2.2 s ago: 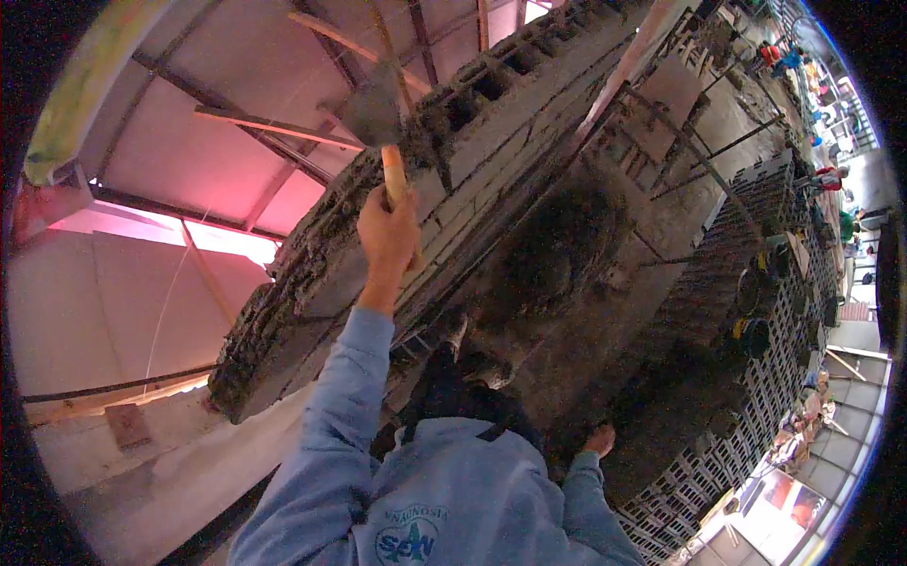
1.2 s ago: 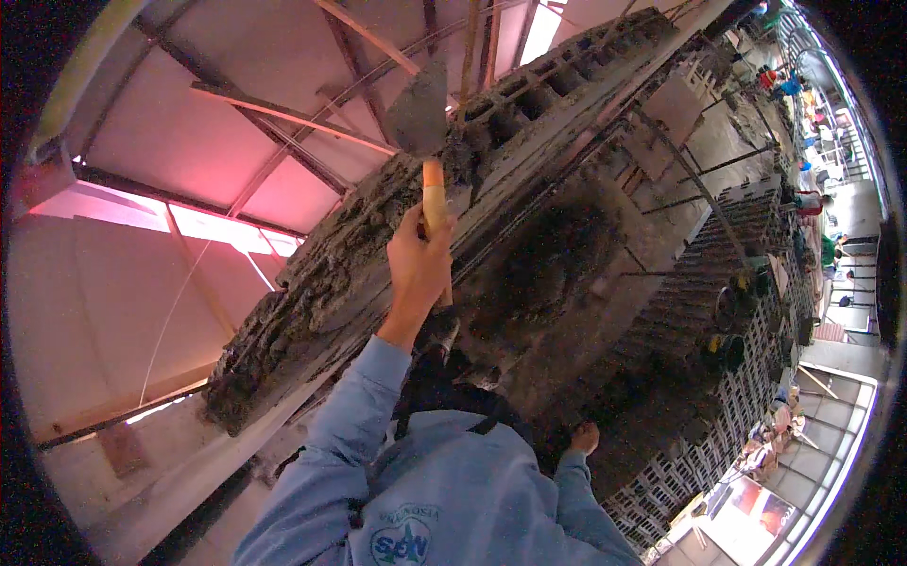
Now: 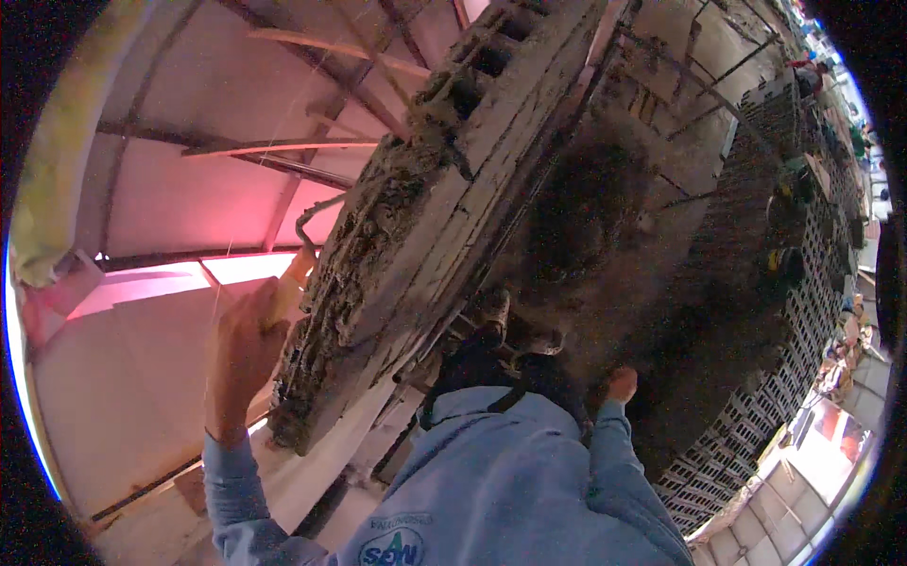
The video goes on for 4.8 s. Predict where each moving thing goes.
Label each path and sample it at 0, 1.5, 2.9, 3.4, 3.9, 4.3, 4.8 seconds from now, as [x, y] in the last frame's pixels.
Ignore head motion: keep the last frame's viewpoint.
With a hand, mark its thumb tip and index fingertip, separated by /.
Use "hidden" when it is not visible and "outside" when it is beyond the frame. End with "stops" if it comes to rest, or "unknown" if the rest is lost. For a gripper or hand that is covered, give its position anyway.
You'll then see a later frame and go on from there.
trowel with wooden handle: [308, 250] [389, 181] [354, 196] [368, 189] [382, 185] [391, 188] [538, 314]
left hand: [284, 326]/[276, 278] [366, 244]/[361, 214] [374, 241]/[366, 232] [389, 223]/[377, 219] [397, 223]/[384, 214] [414, 241]/[399, 229] [527, 331]/[521, 321]
right hand: [615, 370]/[619, 367] [606, 384]/[612, 375] [607, 394]/[612, 387] [617, 404]/[621, 402] [628, 394]/[630, 394] [614, 400]/[620, 394] [592, 344]/[592, 339]

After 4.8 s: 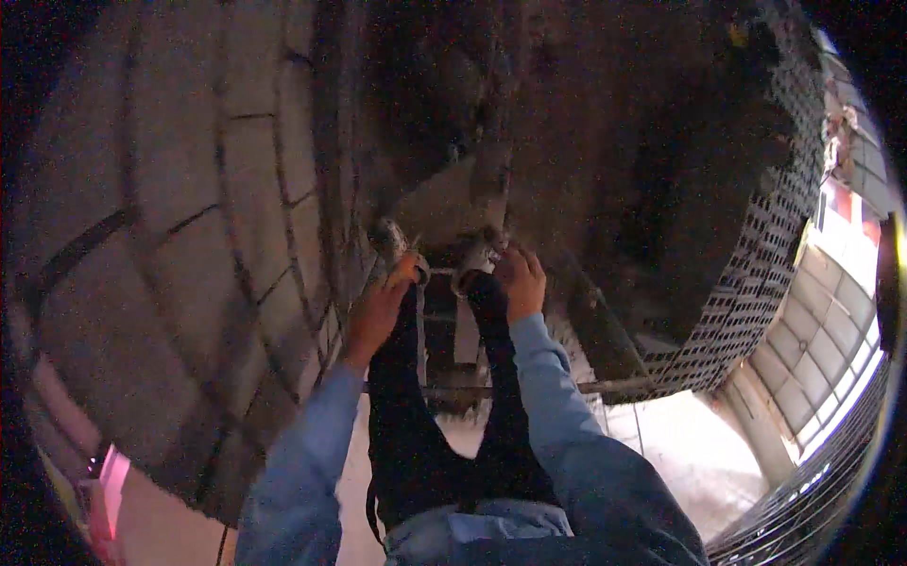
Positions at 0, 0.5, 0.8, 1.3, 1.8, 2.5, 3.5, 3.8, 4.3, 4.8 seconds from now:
trowel with wooden handle: [408, 260] [451, 129] [427, 156] [413, 167] [447, 152] [363, 348] [49, 382] [47, 391] [56, 401] [74, 412]
left hand: [403, 298]/[392, 284] [448, 144]/[436, 151] [425, 175]/[415, 184] [419, 195]/[403, 194] [458, 169]/[458, 178] [369, 389]/[371, 382] [83, 428]/[70, 407] [88, 436]/[62, 407] [102, 448]/[73, 421] [123, 461]/[94, 433]
right hand: [513, 256]/[512, 245] [483, 226]/[483, 215] [487, 238]/[485, 229] [474, 233]/[473, 225] [499, 238]/[493, 228] [434, 247]/[415, 232] [158, 216]/[168, 191] [149, 211]/[166, 178] [172, 174]/[196, 152] [154, 198]/[173, 178]

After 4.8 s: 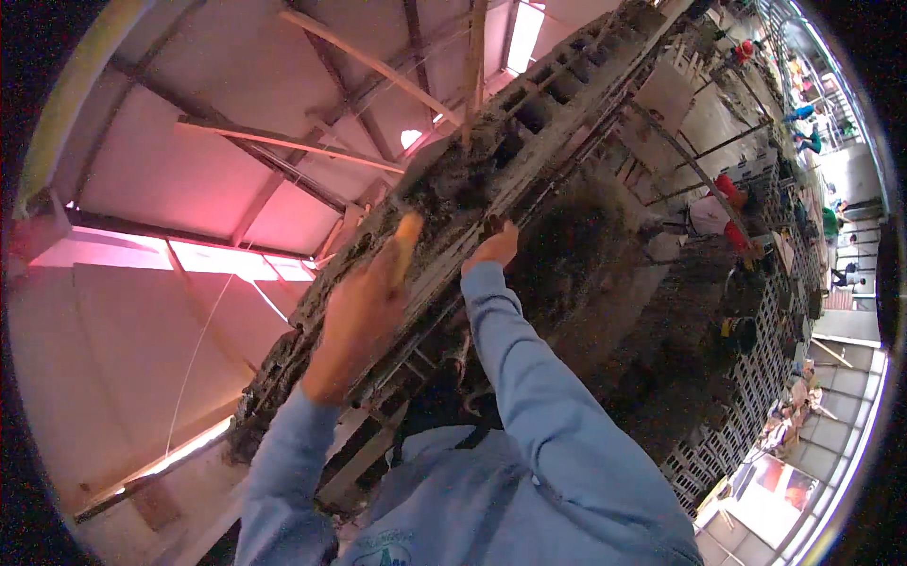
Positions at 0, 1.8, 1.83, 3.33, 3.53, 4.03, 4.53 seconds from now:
trowel with wooden handle: [412, 218] [439, 188] [434, 186] [446, 191] [439, 190] [392, 212] [416, 254]
left hand: [391, 289]/[388, 245] [451, 225]/[466, 228] [451, 222]/[466, 225] [469, 227]/[477, 218] [465, 227]/[471, 216] [391, 261]/[390, 252] [416, 279]/[428, 292]
right hand: [510, 224]/[502, 219] [611, 473]/[612, 468] [605, 473]/[608, 469] [616, 472]/[624, 465] [621, 466]/[629, 460] [613, 458]/[620, 455] [577, 462]/[584, 462]

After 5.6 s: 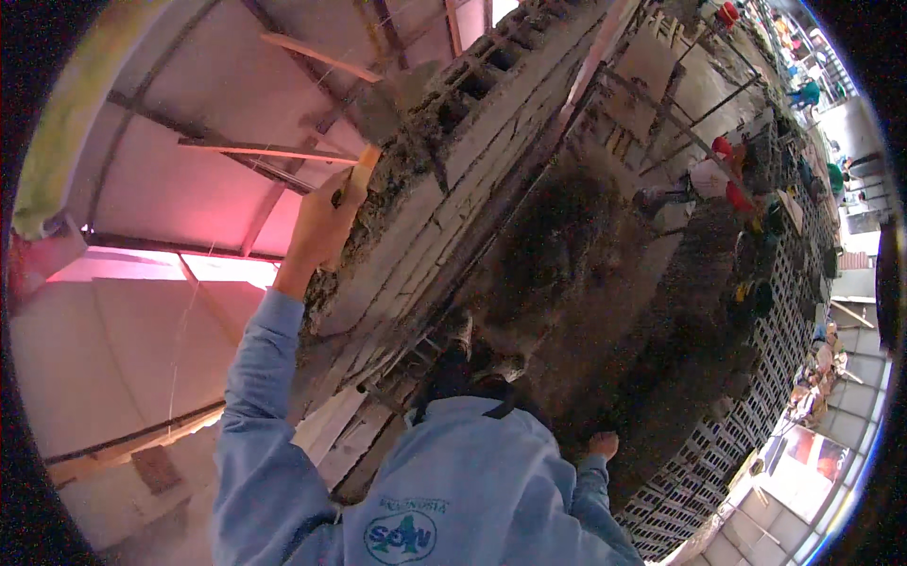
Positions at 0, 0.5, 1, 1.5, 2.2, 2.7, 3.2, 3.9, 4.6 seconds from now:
trowel with wooden handle: [371, 151] [394, 126] [356, 140] [374, 151] [428, 263] [395, 276] [481, 238] [498, 212] [491, 198]
left hand: [365, 190]/[359, 172] [377, 157]/[375, 146] [350, 181]/[356, 172] [371, 188]/[379, 185] [464, 292]/[439, 290] [412, 309]/[387, 291] [519, 249]/[498, 248] [546, 215]/[524, 220] [535, 204]/[508, 205]
right hand: [595, 437]/[600, 435] [580, 446]/[590, 443] [586, 432]/[584, 432] [606, 426]/[602, 423] [609, 406]/[613, 403] [595, 417]/[598, 415] [620, 406]/[623, 405] [612, 413]/[619, 413] [605, 431]/[611, 430]

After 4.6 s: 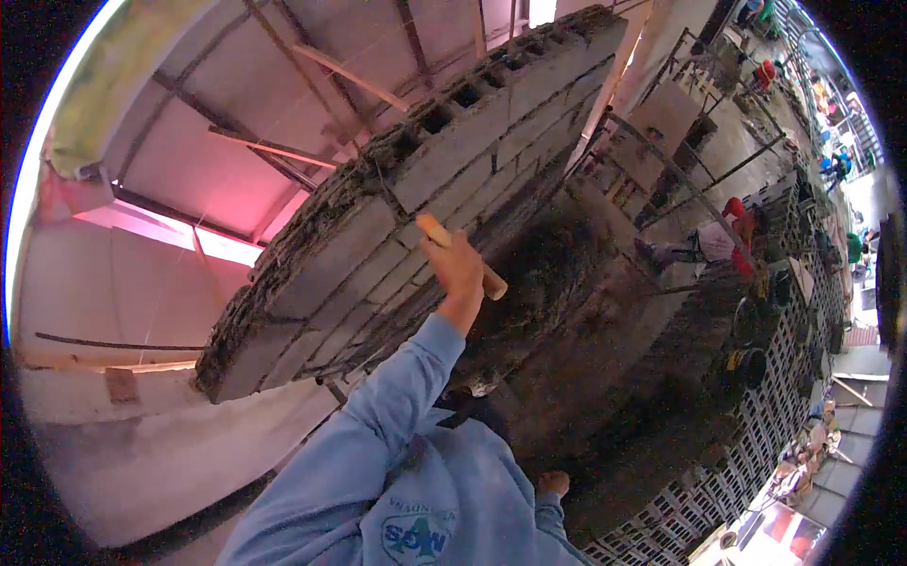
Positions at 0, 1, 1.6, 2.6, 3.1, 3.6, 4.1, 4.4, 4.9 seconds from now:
trowel with wooden handle: [424, 221] [445, 154] [304, 245] [260, 217] [239, 244] [244, 249] [282, 235] [419, 199] [526, 240]
left hand: [462, 231]/[441, 229] [440, 181]/[429, 181] [308, 276]/[303, 263] [252, 245]/[253, 226] [226, 274]/[228, 248] [246, 270]/[253, 248] [289, 255]/[295, 239] [394, 233]/[396, 225] [519, 268]/[503, 276]
right hand: [540, 476]/[547, 476] [549, 456]/[558, 454] [566, 452]/[577, 450] [524, 434]/[533, 435] [509, 448]/[519, 451] [517, 427]/[525, 428] [484, 445]/[487, 444] [510, 427]/[514, 420] [526, 351]/[527, 347]

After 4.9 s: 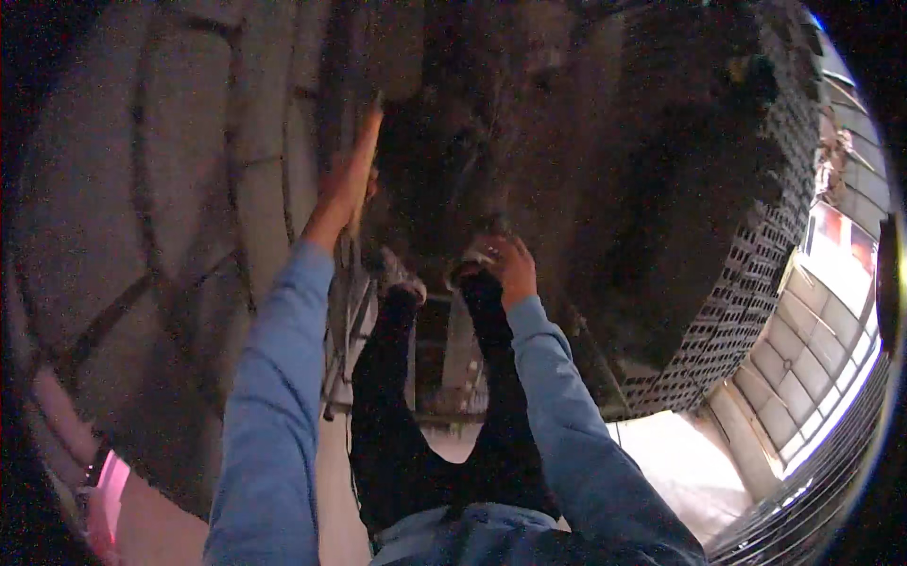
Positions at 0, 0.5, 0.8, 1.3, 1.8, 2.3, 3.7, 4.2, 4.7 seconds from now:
trowel with wooden handle: [376, 116] [411, 253] [436, 161] [421, 184] [420, 185] [417, 228] [431, 174] [435, 211] [453, 283]
left hand: [398, 163]/[391, 184] [425, 249]/[424, 261] [437, 161]/[445, 185] [423, 196]/[424, 208] [433, 204]/[418, 207] [421, 249]/[409, 252] [437, 185]/[437, 193] [435, 224]/[433, 231] [440, 282]/[442, 308]
right hand: [502, 246]/[499, 234] [499, 245]/[492, 240] [507, 244]/[497, 240] [508, 241]/[496, 237] [501, 242]/[489, 239] [504, 248]/[497, 240] [517, 252]/[503, 247] [520, 256]/[510, 249] [538, 255]/[523, 245]

